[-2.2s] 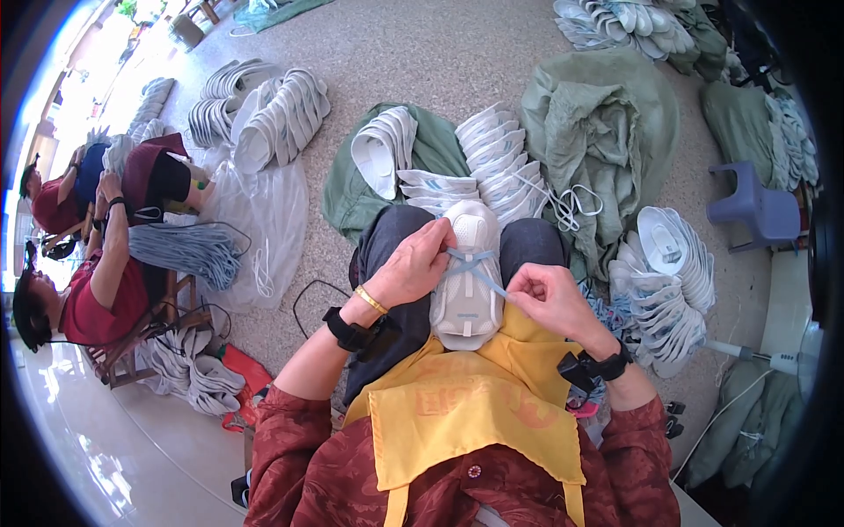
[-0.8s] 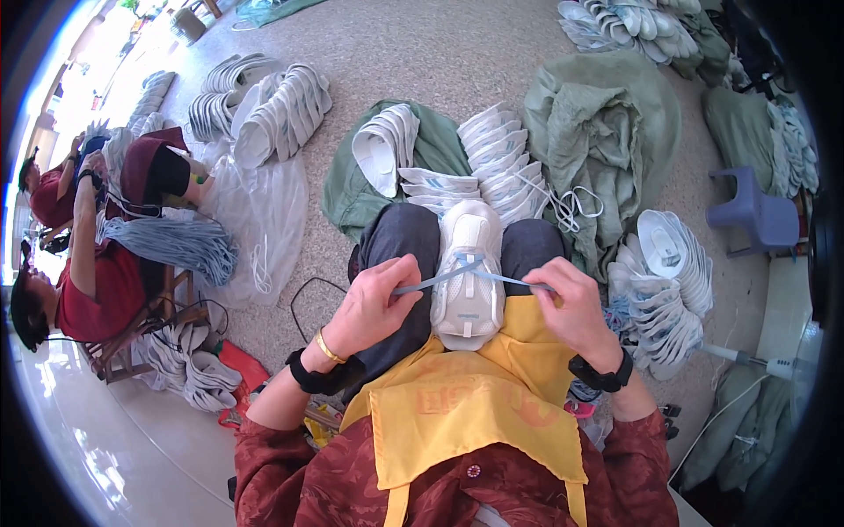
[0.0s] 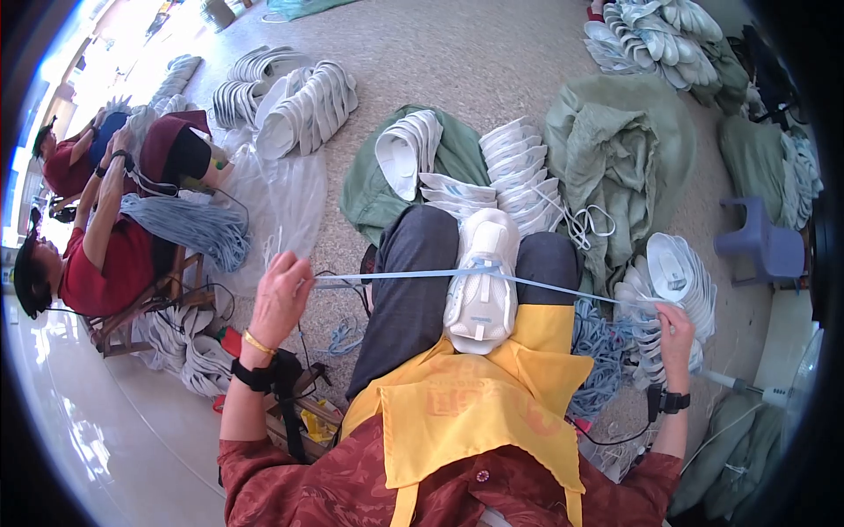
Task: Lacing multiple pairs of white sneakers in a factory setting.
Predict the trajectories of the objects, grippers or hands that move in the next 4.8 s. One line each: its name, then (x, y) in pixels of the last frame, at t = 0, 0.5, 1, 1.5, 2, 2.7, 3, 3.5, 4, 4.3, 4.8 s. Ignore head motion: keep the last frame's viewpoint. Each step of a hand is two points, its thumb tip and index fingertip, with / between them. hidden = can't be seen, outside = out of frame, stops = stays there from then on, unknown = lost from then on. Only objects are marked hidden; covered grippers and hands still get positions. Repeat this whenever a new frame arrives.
left hand: (310, 279)/(304, 277) (184, 279)/(180, 280) (157, 278)/(155, 282) (150, 225)/(148, 226) (359, 335)/(355, 332) (450, 269)/(442, 266) (452, 264)/(444, 261) (458, 259)/(451, 258) (463, 260)/(456, 257) (464, 261)/(456, 258) (471, 269)/(460, 259)
right hand: (664, 316)/(660, 304) (709, 327)/(706, 318) (726, 337)/(726, 328) (710, 304)/(708, 307) (576, 312)/(566, 310) (516, 264)/(510, 255) (510, 268)/(508, 261) (509, 267)/(512, 265) (510, 269)/(513, 266) (506, 281)/(511, 267) (515, 277)/(515, 272)

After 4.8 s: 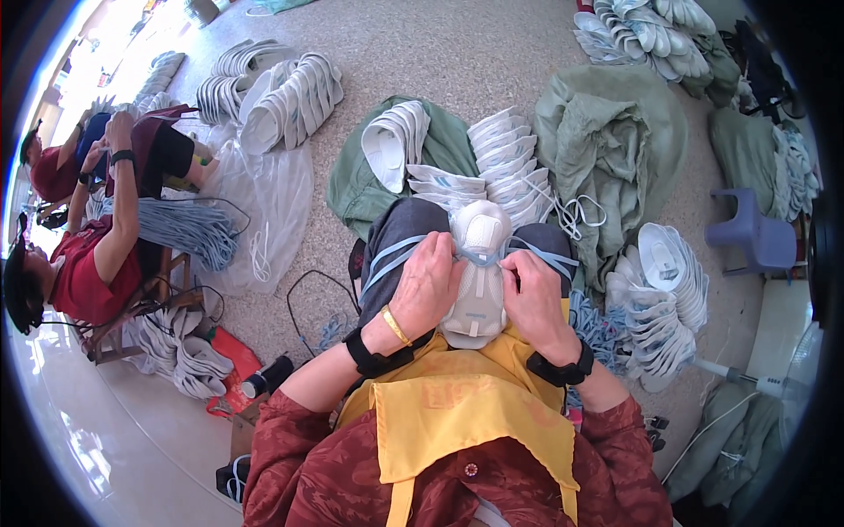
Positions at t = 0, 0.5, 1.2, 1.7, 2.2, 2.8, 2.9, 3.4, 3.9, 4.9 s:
light blue shoelace: (479, 258) (475, 258) (468, 262) (478, 262) (497, 261) (482, 264) stops
left hand: (462, 263)/(450, 253) (457, 276)/(457, 255) (454, 272)/(458, 255) (455, 264)/(451, 256) (491, 279)/(490, 263) (282, 253)/(281, 259) (247, 260)/(246, 266) (444, 248)/(432, 232) (449, 250)/(440, 227) (447, 275)/(436, 271)
right hand: (507, 270)/(507, 265) (501, 273)/(498, 267) (465, 268)/(468, 264) (528, 298)/(538, 305) (525, 253)/(531, 261) (671, 313)/(672, 317) (684, 321)/(682, 322) (523, 277)/(525, 268) (520, 275)/(521, 274) (519, 279)/(523, 279)

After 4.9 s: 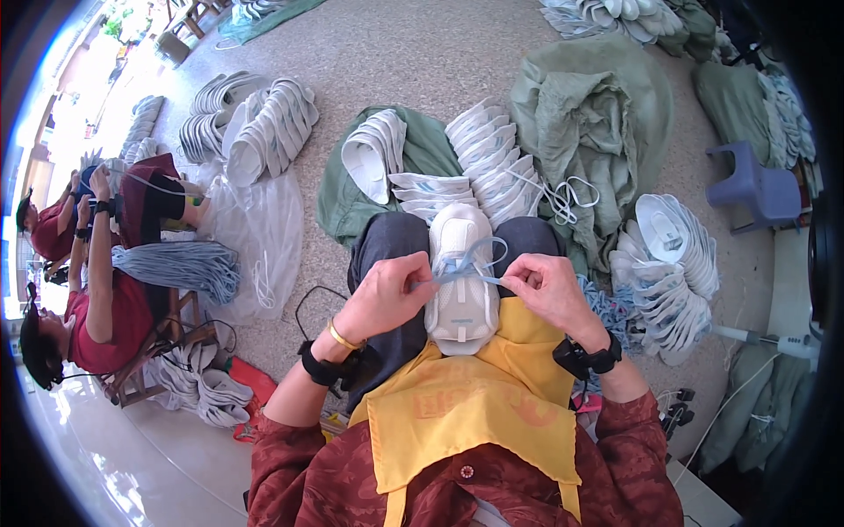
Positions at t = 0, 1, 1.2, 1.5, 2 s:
left hand: (430, 284)/(419, 283) (447, 285)/(439, 272) (443, 288)/(436, 277) (439, 285)/(434, 277) (383, 323)/(381, 319)
right hand: (506, 279)/(512, 277) (546, 293)/(547, 283) (477, 271)/(474, 253) (486, 280)/(488, 273) (495, 259)/(496, 251)

